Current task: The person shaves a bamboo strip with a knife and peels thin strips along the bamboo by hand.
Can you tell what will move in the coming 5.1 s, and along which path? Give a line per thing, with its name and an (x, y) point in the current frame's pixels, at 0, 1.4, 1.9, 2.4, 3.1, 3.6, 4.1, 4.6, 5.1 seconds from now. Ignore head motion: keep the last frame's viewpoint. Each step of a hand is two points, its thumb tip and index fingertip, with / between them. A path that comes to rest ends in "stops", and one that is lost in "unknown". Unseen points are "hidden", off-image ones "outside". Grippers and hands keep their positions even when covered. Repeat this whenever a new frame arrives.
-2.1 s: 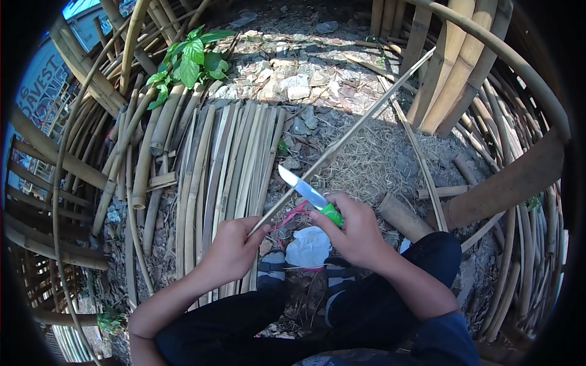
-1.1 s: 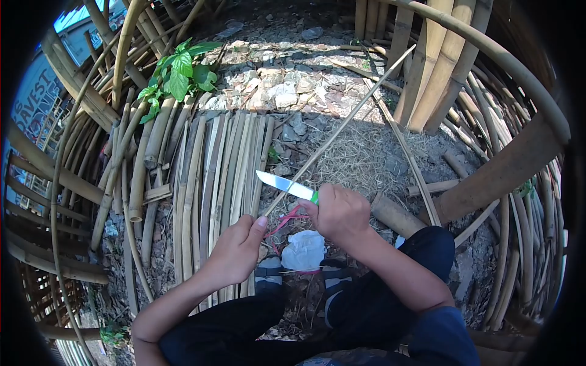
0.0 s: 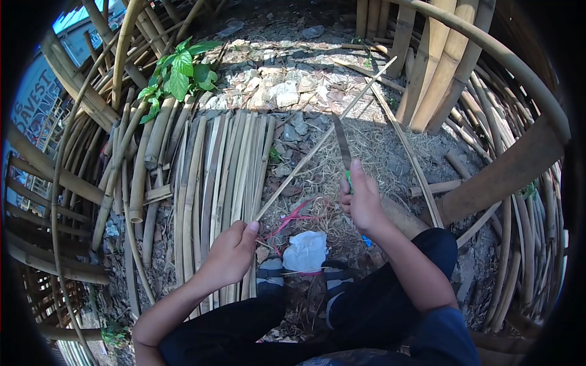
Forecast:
thin bamboo strip: (328, 135) (329, 136) (324, 141) (327, 142) (335, 145) (330, 149) stops
green-handled knife: (346, 157) (304, 183) (301, 192) (303, 191) (294, 222) (353, 148) (284, 238) (309, 198) (298, 209)
left hand: (253, 222)/(246, 241) (256, 228)/(247, 244) (255, 228)/(247, 243) (255, 226)/(249, 245) (258, 229)/(250, 247) (255, 238)/(247, 255) (257, 235)/(249, 248) stops
right hand: (352, 161)/(339, 191) (314, 191)/(313, 202) (306, 200)/(312, 206) (315, 192)/(310, 220) (293, 236)/(313, 230) (348, 154)/(361, 170) (286, 250)/(308, 238) (308, 208)/(328, 213) (305, 215)/(322, 224)

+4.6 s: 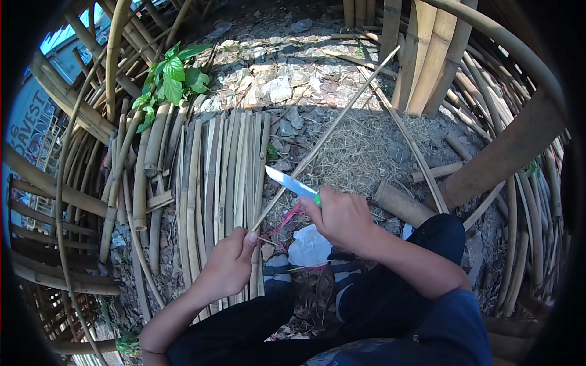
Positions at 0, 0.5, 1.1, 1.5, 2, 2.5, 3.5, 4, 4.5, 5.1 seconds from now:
thin bamboo strip: (326, 135) (323, 138) (318, 135) (313, 133) (316, 136) (315, 132) (315, 141) (308, 133) (309, 131) (314, 142)
green-handled knife: (305, 191) (294, 203) (271, 244) (299, 185) (319, 160) (303, 179) (299, 189) (316, 169) (303, 173) (287, 239)
left hand: (253, 231)/(246, 247) (253, 232)/(245, 246) (249, 230)/(245, 245) (244, 228)/(242, 242) (246, 232)/(239, 247) (247, 228)/(241, 243) (247, 232)/(240, 248) (240, 230)/(240, 242) (246, 228)/(243, 241) (247, 236)/(241, 250)
right hand: (304, 201)/(326, 205) (301, 209)/(320, 217) (282, 244)/(307, 231) (300, 197)/(323, 197) (322, 167)/(324, 190) (301, 188)/(325, 187) (301, 199)/(319, 207) (306, 171)/(312, 192) (309, 182)/(326, 178) (291, 231)/(310, 217)

